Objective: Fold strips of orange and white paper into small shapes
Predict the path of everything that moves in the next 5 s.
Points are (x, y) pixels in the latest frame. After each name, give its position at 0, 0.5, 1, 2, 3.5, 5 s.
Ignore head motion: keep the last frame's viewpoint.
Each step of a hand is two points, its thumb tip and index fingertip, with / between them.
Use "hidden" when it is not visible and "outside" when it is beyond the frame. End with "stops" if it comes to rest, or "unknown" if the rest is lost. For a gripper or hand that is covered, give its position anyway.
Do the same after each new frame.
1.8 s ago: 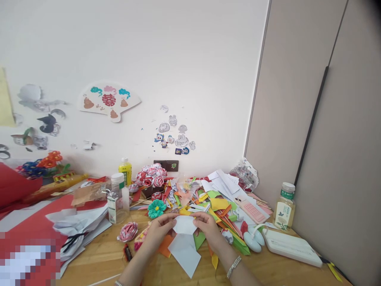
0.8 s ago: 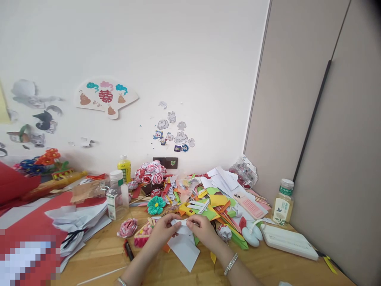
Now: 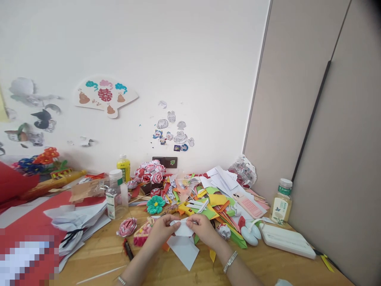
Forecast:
left hand: (183, 222)/(181, 222) (183, 220)/(180, 226) (181, 229)/(182, 234) (184, 226)/(183, 232) (180, 218)/(178, 217) (182, 217)/(178, 226)
right hand: (187, 222)/(185, 227) (188, 220)/(186, 227) (184, 228)/(184, 233) (192, 220)/(189, 216) (188, 222)/(187, 216) (189, 220)/(184, 219)

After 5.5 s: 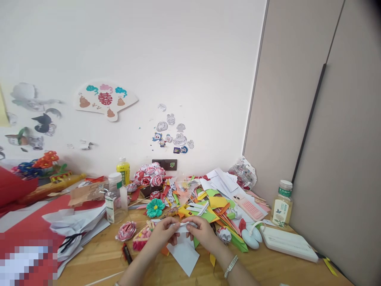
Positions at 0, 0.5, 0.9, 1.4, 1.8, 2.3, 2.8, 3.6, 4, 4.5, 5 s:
left hand: (183, 222)/(180, 228) (183, 225)/(180, 228) (184, 226)/(181, 230) (184, 223)/(181, 231) (184, 223)/(182, 230) (184, 223)/(180, 229) (185, 228)/(182, 228) (183, 221)/(181, 223) (181, 220)/(181, 221) (175, 215)/(179, 214) (175, 214)/(180, 212)

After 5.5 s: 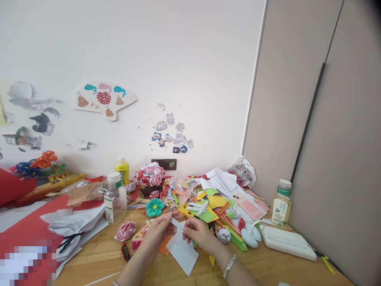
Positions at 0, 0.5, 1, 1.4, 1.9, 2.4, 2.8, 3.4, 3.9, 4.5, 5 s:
white paper piece: (178, 225) (178, 224) (181, 224) (179, 221) (177, 225) (179, 218) (203, 208) stops
white paper piece: (182, 252) (182, 252) (182, 252) (182, 252) (182, 252) (182, 252) (184, 247) (186, 230) (181, 226) (182, 237) (182, 241)
left hand: (174, 214)/(181, 211) (172, 211)/(181, 210) (175, 214)/(180, 213) (179, 217)/(180, 215) (171, 211)/(178, 216) (168, 209)/(178, 216) (178, 241)/(181, 232) (178, 218)/(178, 218) (184, 222)/(188, 224) (190, 229)/(188, 239) (192, 232)/(188, 239)
right hand: (184, 228)/(186, 232) (184, 228)/(186, 235) (185, 226)/(185, 232) (185, 226)/(187, 238) (183, 231)/(188, 244) (188, 224)/(192, 235) (198, 209)/(201, 216) (188, 222)/(189, 228) (183, 229)/(181, 232) (188, 220)/(184, 225) (187, 222)/(189, 229)

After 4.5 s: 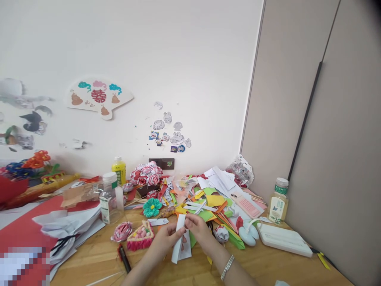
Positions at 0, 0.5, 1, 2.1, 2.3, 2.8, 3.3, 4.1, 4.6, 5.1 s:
white paper piece: (179, 237) (180, 241) (180, 242) (181, 242) (181, 241) (185, 234) (188, 226) (186, 231) (183, 238) (181, 247)
right hand: (186, 220)/(182, 225) (184, 222)/(187, 229) (185, 221)/(190, 230) (185, 221)/(189, 228) (186, 220)/(190, 228) (190, 215)/(194, 224) (195, 211)/(198, 220) (192, 212)/(195, 221) (188, 218)/(192, 226) (184, 224)/(187, 232)

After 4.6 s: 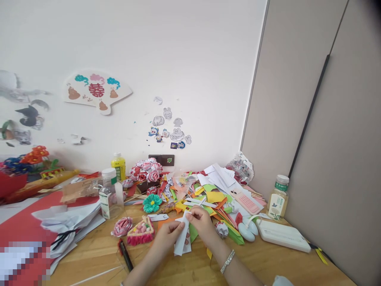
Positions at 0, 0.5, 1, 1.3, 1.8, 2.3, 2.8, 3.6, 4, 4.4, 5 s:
white paper piece: (182, 234) (180, 243) (180, 246) (179, 244) (183, 237) (183, 233) (187, 225) (185, 217) (185, 219) stops
left hand: (187, 222)/(187, 234) (184, 220)/(180, 230) (182, 218)/(178, 228) (183, 219)/(179, 229) (187, 222)/(185, 232) (188, 223)/(187, 235) (191, 228)/(185, 236) (188, 227)/(184, 232) (186, 225)/(186, 236) stops
right hand: (187, 214)/(192, 222) (184, 220)/(187, 228) (182, 223)/(186, 231) (183, 221)/(188, 229) (188, 215)/(194, 223) (191, 212)/(195, 221) (195, 208)/(199, 217) (184, 219)/(184, 223) stops

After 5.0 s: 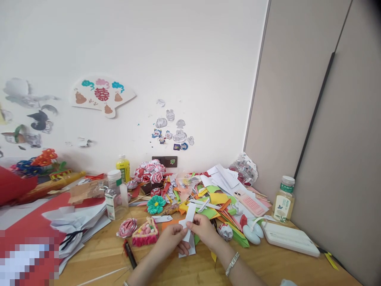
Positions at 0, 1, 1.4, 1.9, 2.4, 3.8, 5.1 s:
white paper piece: (189, 222) (186, 230) (185, 232) (185, 228) (186, 227) (185, 224) (180, 238)
left hand: (191, 227)/(188, 237) (187, 220)/(184, 228) (186, 220)/(185, 228) (185, 218)/(187, 223) (188, 226)/(189, 212) (184, 221)/(185, 216) (185, 224)/(183, 232)
right hand: (187, 223)/(187, 226) (186, 232)/(185, 235) (185, 228)/(188, 239) (186, 223)/(188, 231) (190, 216)/(187, 221) (189, 219)/(185, 223) (186, 224)/(189, 225)

